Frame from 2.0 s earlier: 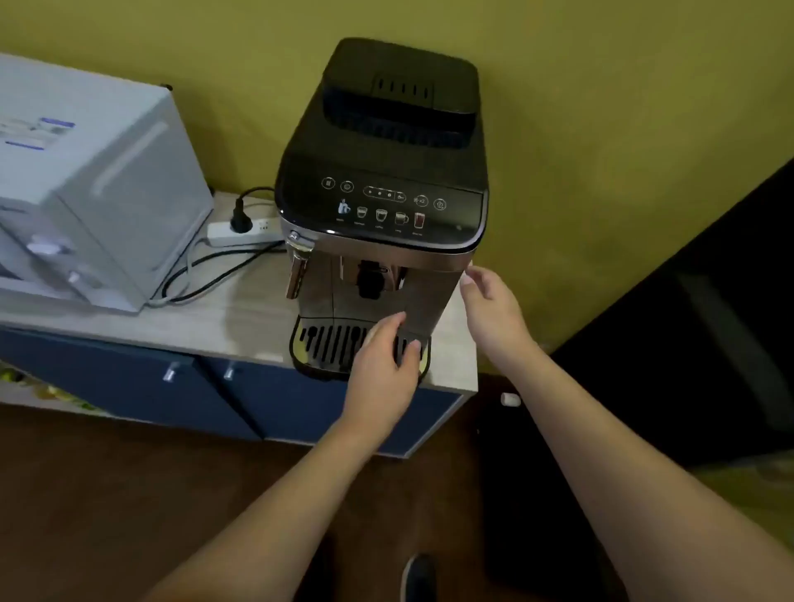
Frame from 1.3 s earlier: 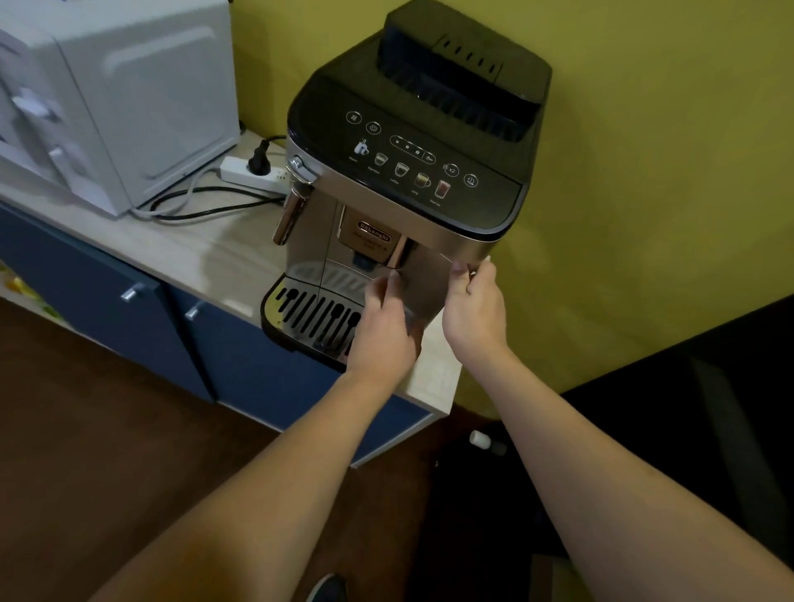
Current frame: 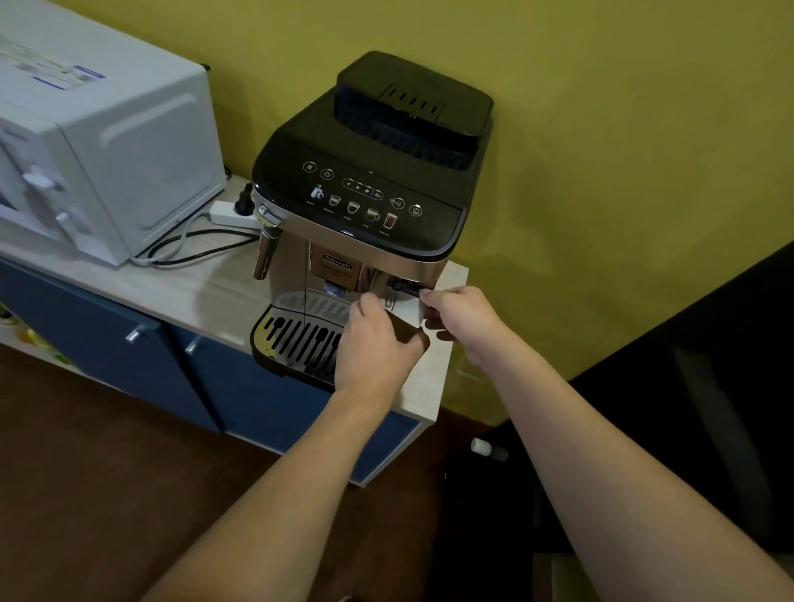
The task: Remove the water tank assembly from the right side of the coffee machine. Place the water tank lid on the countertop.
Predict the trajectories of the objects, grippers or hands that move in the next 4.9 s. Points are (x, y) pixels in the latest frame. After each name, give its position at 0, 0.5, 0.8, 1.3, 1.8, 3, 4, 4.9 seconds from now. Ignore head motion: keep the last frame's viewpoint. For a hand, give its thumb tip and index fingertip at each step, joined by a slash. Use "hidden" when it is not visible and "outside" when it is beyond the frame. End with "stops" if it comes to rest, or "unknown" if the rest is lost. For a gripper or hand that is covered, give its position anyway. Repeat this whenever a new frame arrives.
clear water tank with silver front: (404, 317) (400, 326) (396, 336) (383, 389) (412, 459) (466, 292) stops
long clear plastic tank lid: (406, 292) (401, 304) (399, 314) (388, 365) (428, 426) (492, 261) outside (194, 244)
left hand: (421, 330)/(381, 301) (413, 354)/(371, 325) (408, 364)/(368, 324) (394, 464)/(346, 412) (396, 587)/(359, 500) (497, 315)/(478, 282) (516, 44)/(513, 50) (174, 251)/(178, 255)
right hand: (421, 291)/(420, 313) (417, 301)/(416, 307) (413, 304)/(419, 301) (397, 365)/(393, 365) (424, 438)/(418, 433) (496, 276)/(499, 263) outside (226, 278)/(231, 236)

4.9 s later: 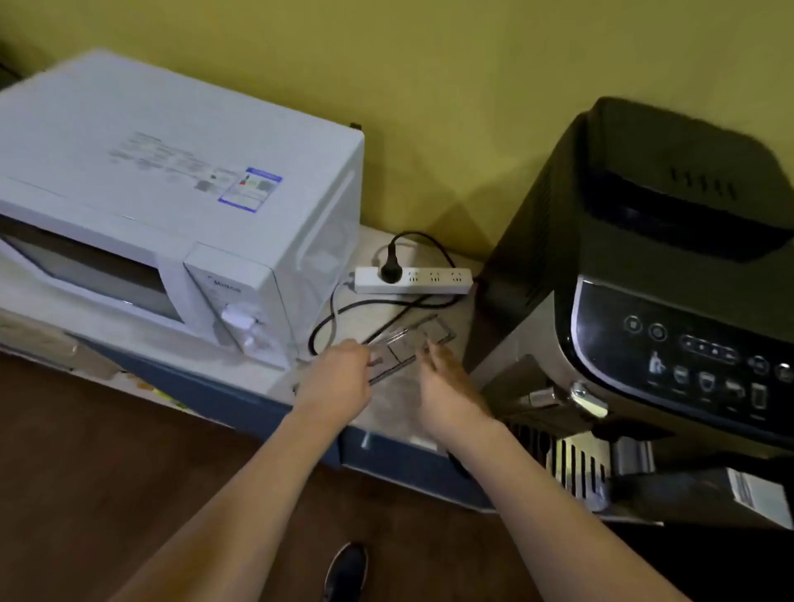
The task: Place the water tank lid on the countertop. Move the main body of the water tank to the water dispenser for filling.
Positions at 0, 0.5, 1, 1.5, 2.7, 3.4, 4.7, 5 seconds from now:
clear water tank with silver front: (695, 496) (695, 496) (758, 423) (674, 392) outside outside outside outside
long clear plastic tank lid: (387, 355) (405, 381) (405, 381) (405, 381) (405, 381) hidden hidden hidden
left hand: (364, 363)/(365, 364) (464, 441)/(458, 459) outside (772, 478)/(701, 420) outside outside outside outside
right hand: (430, 393)/(419, 335) (505, 498)/(482, 451) outside (740, 411)/(695, 363) outside outside outside outside

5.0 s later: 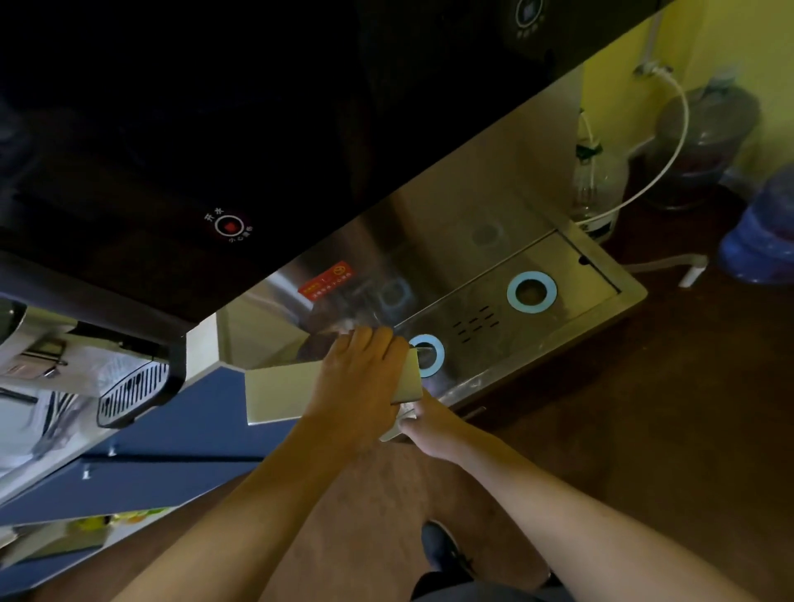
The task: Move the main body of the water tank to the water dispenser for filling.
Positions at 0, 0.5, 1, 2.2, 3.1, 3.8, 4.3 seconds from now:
clear water tank with silver front: (354, 376) (411, 342) (484, 273) (492, 232) (494, 228) stops
left hand: (384, 405)/(388, 363) (402, 378)/(361, 333) (475, 304)/(415, 271) (475, 246)/(416, 247) (478, 246)/(418, 245) (484, 245)/(424, 243) (486, 248)/(423, 244)
right hand: (401, 420)/(395, 374) (441, 355)/(449, 270) (560, 217)/(548, 154) (575, 118)/(545, 4) (566, 128)/outside (571, 127)/outside (570, 124)/outside

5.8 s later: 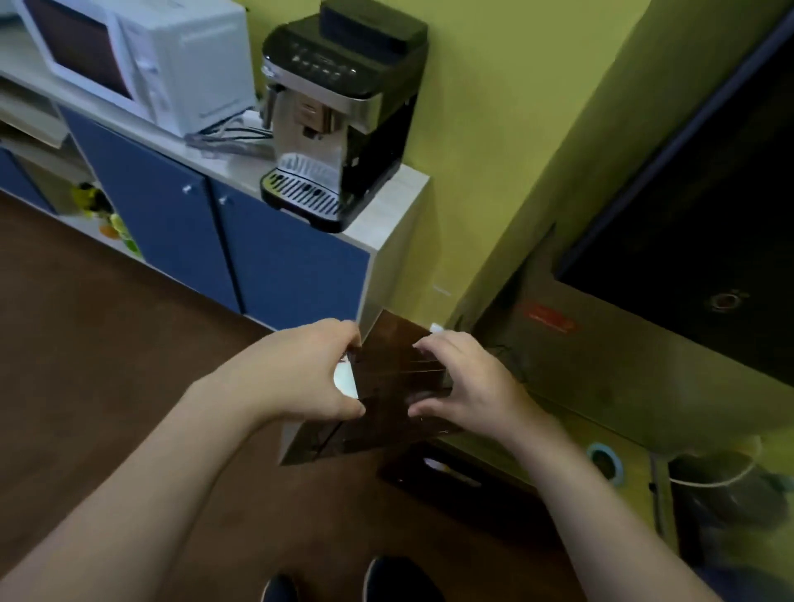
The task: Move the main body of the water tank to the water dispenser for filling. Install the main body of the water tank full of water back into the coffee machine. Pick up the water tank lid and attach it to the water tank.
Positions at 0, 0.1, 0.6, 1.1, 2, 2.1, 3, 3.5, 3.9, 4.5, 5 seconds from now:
clear water tank with silver front: (378, 397) (349, 374) (367, 209) (395, 155) (399, 162) (400, 161) (374, 196) stops
long clear plastic tank lid: (232, 145) (232, 145) (232, 145) (232, 145) (232, 145) (232, 145) (231, 135) (241, 142) outside outside (428, 118)
left hand: (370, 407)/(364, 356) (332, 383)/(330, 338) (343, 215)/(323, 186) (374, 169)/(359, 152) (400, 172)/(376, 157) (400, 173)/(374, 158) (193, 121)/(200, 118) (203, 139)/(202, 132) (222, 0)/outside (394, 13)/outside (421, 132)/(406, 123)
right hand: (405, 410)/(410, 342) (371, 386)/(373, 321) (370, 232)/(370, 183) (414, 172)/(429, 137) (420, 178)/(420, 146) (420, 179)/(418, 147) (229, 137)/(228, 144) (239, 128)/(237, 132) outside outside (436, 112)/(431, 122)

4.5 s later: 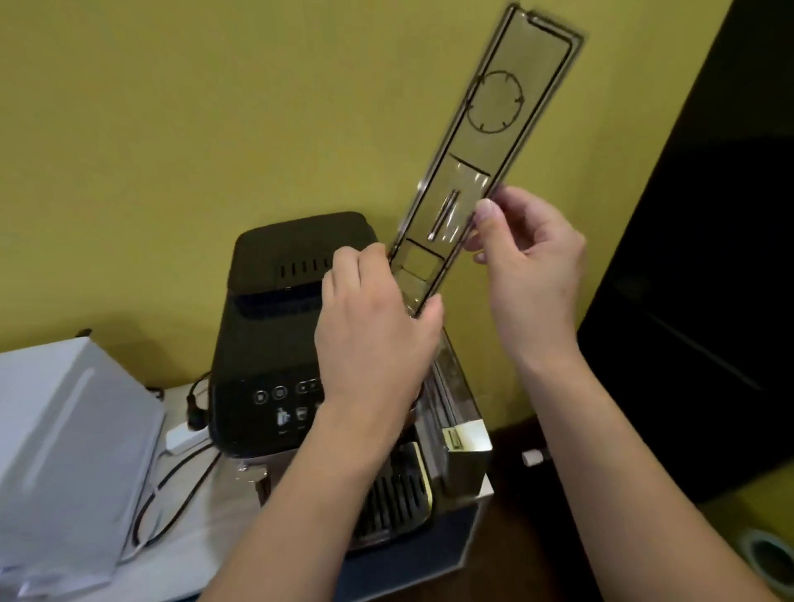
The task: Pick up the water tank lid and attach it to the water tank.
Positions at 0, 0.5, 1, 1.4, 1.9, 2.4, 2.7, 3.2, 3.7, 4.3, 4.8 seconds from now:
clear water tank with silver front: (452, 416) (452, 416) (452, 416) (452, 416) (439, 368) (437, 369) (459, 387) (456, 547) (429, 555) (428, 528) (431, 523)
long clear plastic tank lid: (474, 171) (443, 311) (432, 351) (430, 353) (432, 353) (432, 354) (456, 369) (454, 505) (422, 513) (417, 492) (420, 489)
left hand: (437, 293)/(384, 243) (493, 358)/(455, 355) (470, 386)/(438, 379) (465, 391)/(441, 384) (468, 388)/(441, 384) (472, 394)/(445, 387) (499, 432)/(464, 411) outside/(429, 566) outside/(394, 571) (478, 594)/(393, 524) (491, 586)/(404, 519)
right hand: (484, 205)/(480, 195) (467, 309)/(466, 322) (450, 344)/(457, 352) (450, 348)/(456, 353) (449, 347)/(458, 353) (443, 347)/(452, 358) (472, 368)/(482, 386) (473, 524)/(487, 573) (435, 530)/(451, 566) (435, 486)/(443, 511) (439, 486)/(449, 506)

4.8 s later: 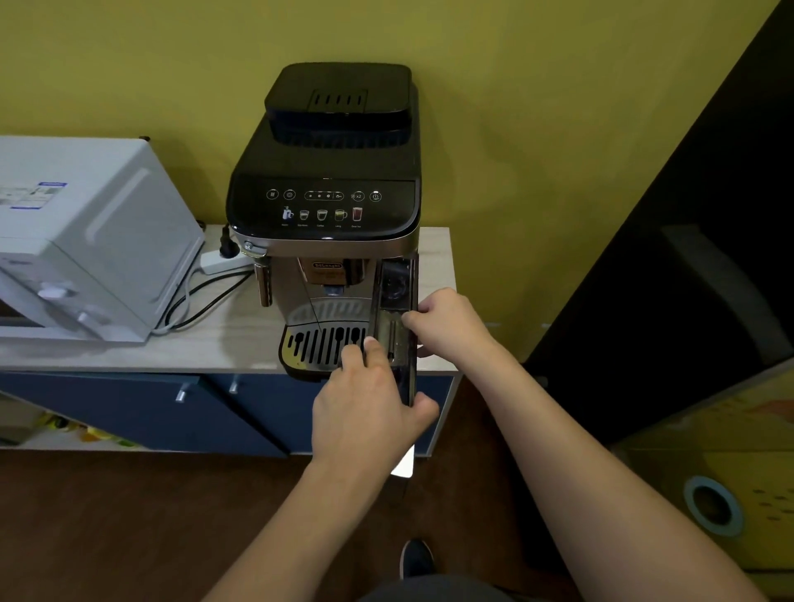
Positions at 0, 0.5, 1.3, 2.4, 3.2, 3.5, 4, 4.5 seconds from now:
clear water tank with silver front: (395, 345) (402, 342) (400, 331) (402, 323) (398, 339) (394, 345) (393, 355) (392, 333)
long clear plastic tank lid: (395, 323) (400, 318) (398, 304) (400, 296) (399, 305) (394, 302) (392, 310) (390, 289)
left hand: (424, 379)/(369, 317) (435, 369)/(375, 310) (421, 333)/(369, 287) (421, 327)/(373, 285) (425, 400)/(383, 308) (391, 405)/(371, 318) (382, 398)/(371, 329) (382, 350)/(375, 298)
right hand: (410, 317)/(414, 337) (416, 310)/(420, 324) (406, 278)/(407, 296) (415, 278)/(401, 288) (414, 275)/(414, 276) (419, 338)/(415, 329) (406, 403)/(405, 352) (405, 357)/(398, 325)

